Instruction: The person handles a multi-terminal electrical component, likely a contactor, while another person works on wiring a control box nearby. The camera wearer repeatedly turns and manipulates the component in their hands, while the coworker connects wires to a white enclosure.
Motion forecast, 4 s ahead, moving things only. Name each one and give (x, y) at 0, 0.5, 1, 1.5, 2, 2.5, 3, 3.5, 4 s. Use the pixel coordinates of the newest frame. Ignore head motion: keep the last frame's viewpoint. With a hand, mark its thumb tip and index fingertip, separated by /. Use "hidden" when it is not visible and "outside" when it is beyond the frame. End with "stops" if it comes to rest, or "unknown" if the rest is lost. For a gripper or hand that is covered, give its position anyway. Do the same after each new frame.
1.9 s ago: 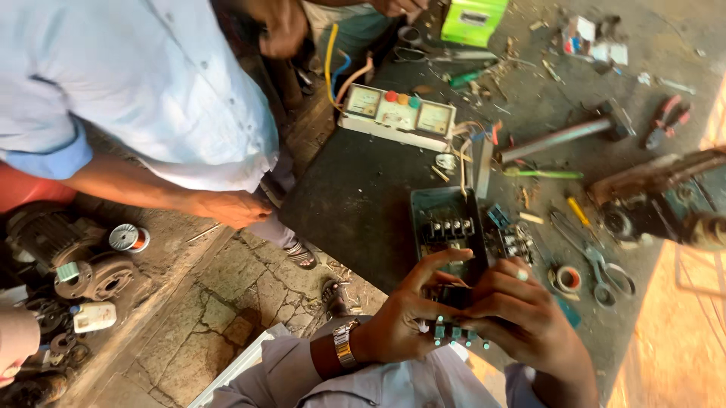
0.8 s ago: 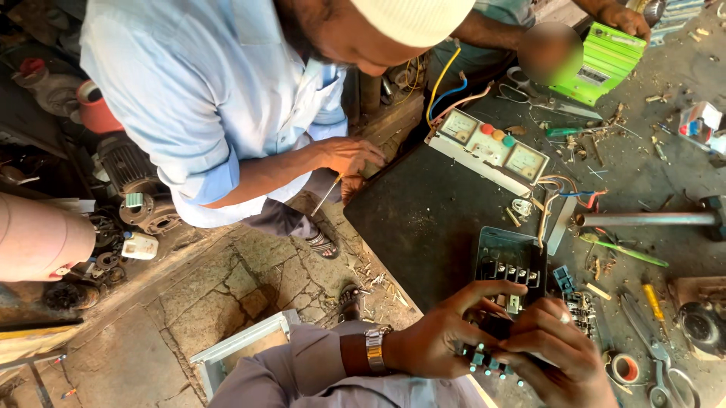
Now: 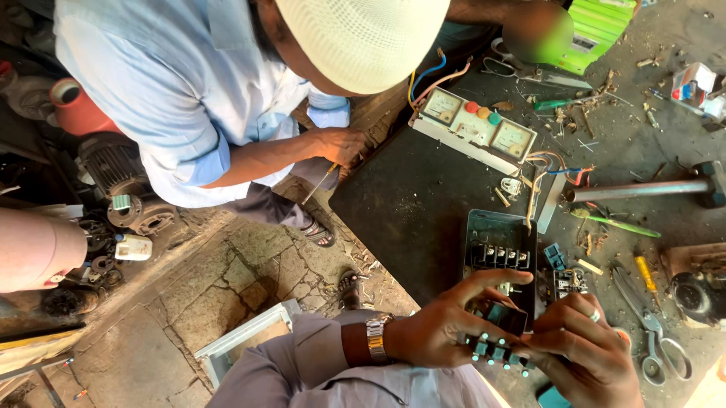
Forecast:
black multi-terminal contactor block: (499, 335) (497, 332) (490, 329) (488, 325) (481, 320) (477, 298) (481, 299) (479, 314) (482, 316)
left hand: (499, 356)/(514, 353) (493, 352)/(506, 348) (479, 348)/(502, 343) (469, 342)/(501, 338) (470, 338)/(499, 338) (478, 326)/(495, 304) (486, 326)/(500, 308) (477, 328)/(488, 322) (471, 338)/(492, 330)
right hand: (508, 356)/(518, 342) (495, 350)/(507, 336) (494, 347)/(505, 331) (499, 344)/(505, 328) (492, 335)/(501, 325) (505, 325)/(516, 315) (506, 305)/(503, 299) (476, 320)/(486, 310) (485, 328)/(494, 316)

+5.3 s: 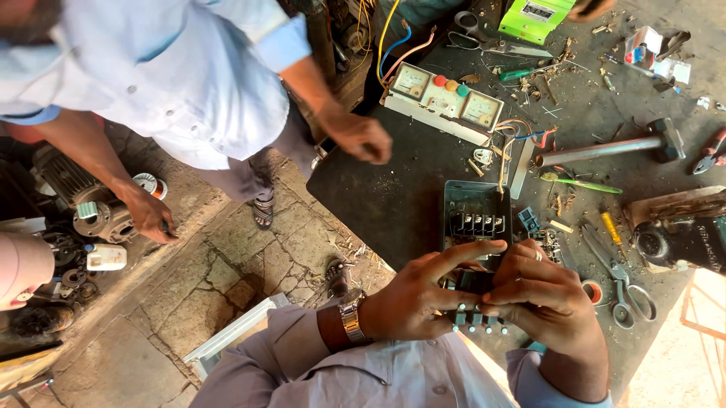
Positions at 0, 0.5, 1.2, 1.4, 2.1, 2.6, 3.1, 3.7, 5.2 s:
black multi-terminal contactor block: (475, 300) (478, 305) (477, 304) (468, 306) (467, 299) (474, 309) (470, 312) (468, 319) (470, 310)
left hand: (456, 322)/(489, 308) (460, 329)/(483, 319) (462, 324)/(487, 316) (467, 323)/(484, 315) (464, 323)/(487, 309) (460, 330)/(480, 316) (463, 332)/(482, 320) (464, 338)/(480, 321) (463, 333)/(480, 327)
right hand: (488, 316)/(493, 301) (482, 323)/(480, 308) (475, 319)/(484, 305) (465, 320)/(477, 306) (460, 322)/(471, 313) (471, 322)/(481, 311) (469, 324)/(479, 313) (470, 329)/(477, 318) (466, 334)/(480, 319)

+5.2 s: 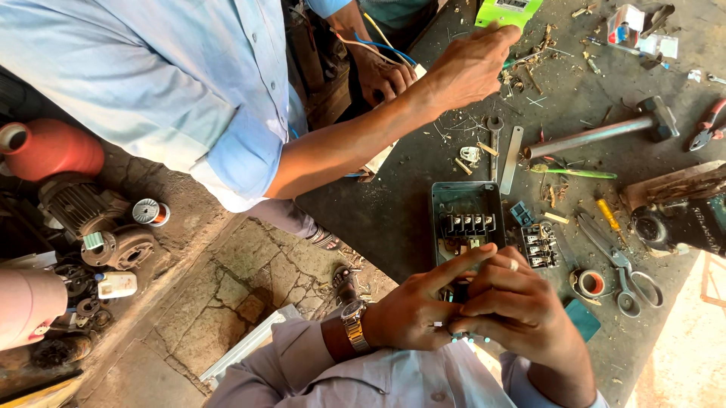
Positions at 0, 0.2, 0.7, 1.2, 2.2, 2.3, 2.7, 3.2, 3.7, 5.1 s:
black multi-terminal contactor block: (461, 307) (463, 305) (456, 308) (456, 306) (459, 300) (456, 294) (453, 289) (452, 285) (459, 287) (477, 246)
left hand: (457, 331)/(473, 323) (456, 329)/(466, 321) (455, 327)/(467, 318) (458, 323)/(465, 316) (451, 318)/(468, 310) (451, 315)/(462, 310) (457, 311)/(475, 290) (455, 308)/(470, 285) (454, 309)/(477, 294) (486, 269)/(485, 198)
right hand: (459, 332)/(471, 316) (459, 327)/(470, 312) (454, 328)/(457, 313) (454, 325)/(462, 310) (455, 315)/(472, 300) (453, 312)/(467, 300) (471, 298)/(475, 286) (472, 292)/(476, 282) (480, 291)/(481, 284) (481, 258)/(477, 240)

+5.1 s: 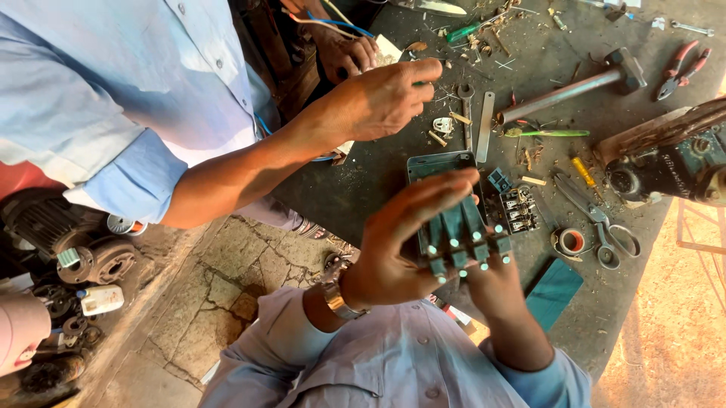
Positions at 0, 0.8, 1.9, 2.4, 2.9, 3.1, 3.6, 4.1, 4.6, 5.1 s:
black multi-terminal contactor block: (458, 236) (454, 210) (451, 219) (441, 211) (440, 201) (437, 197) (438, 189) (435, 182) (446, 184) (433, 196)
left hand: (467, 259)/(459, 189) (418, 216)/(432, 193) (382, 156)/(432, 179) (388, 168)/(438, 130) (357, 151)/(421, 157) (355, 153)/(421, 155) (370, 157)/(416, 155) (371, 155)/(414, 152) (382, 160)/(424, 130) (380, 164)/(410, 160)
right hand: (466, 247)/(460, 229) (447, 230)/(439, 223) (434, 244)/(443, 240) (440, 240)/(440, 220) (431, 229)/(427, 210) (426, 224)/(423, 211) (426, 220)/(421, 207) (424, 219)/(419, 207) (426, 212)/(427, 199) (412, 235)/(416, 206)

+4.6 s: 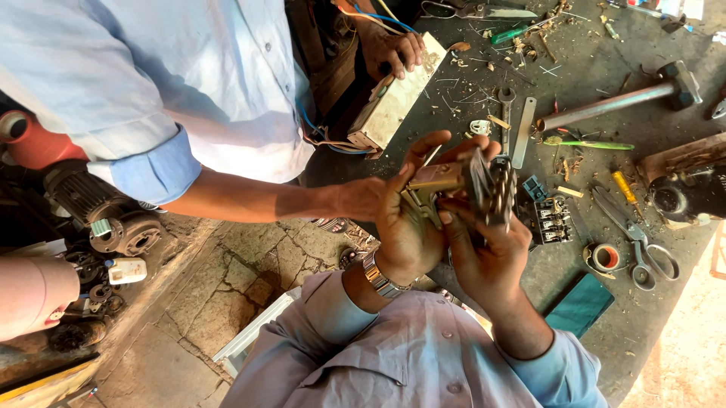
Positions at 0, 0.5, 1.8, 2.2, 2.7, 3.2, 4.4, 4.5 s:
black multi-terminal contactor block: (465, 188) (452, 200) (453, 223) (449, 222) (457, 232) (491, 208) (599, 300) (582, 320)
left hand: (403, 165)/(444, 137) (401, 169)/(430, 165) (410, 182)/(427, 185) (406, 188)/(420, 189) (424, 181)/(444, 188) (485, 165)/(500, 176) (635, 281)/(630, 283) (636, 296)/(628, 295)
right hand: (445, 216)/(446, 203) (431, 239)/(435, 210) (414, 273)/(424, 226) (421, 274)/(424, 238) (420, 268)/(432, 241) (443, 271)/(467, 245) (523, 332)/(552, 322) (526, 332)/(548, 330)

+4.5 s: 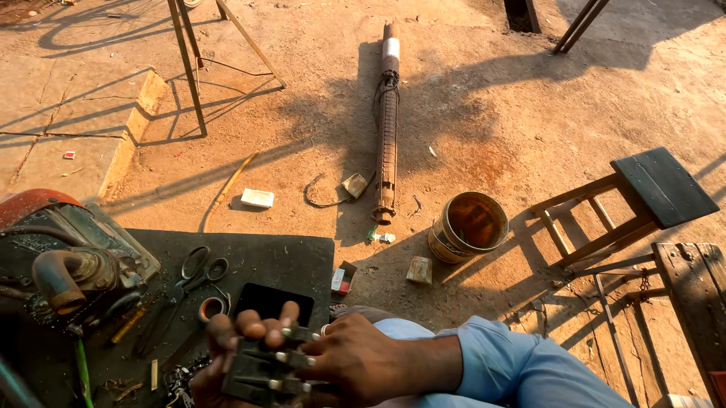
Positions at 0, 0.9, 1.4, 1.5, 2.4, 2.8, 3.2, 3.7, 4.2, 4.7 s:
black multi-terminal contactor block: (268, 368) (262, 383) (245, 406) outside outside outside outside outside outside outside
left hand: (221, 355)/(226, 351) outside/(215, 394) outside/(165, 407) outside outside outside outside outside outside outside
right hand: (305, 403)/(294, 376) outside/(291, 392) outside outside outside outside outside outside outside outside

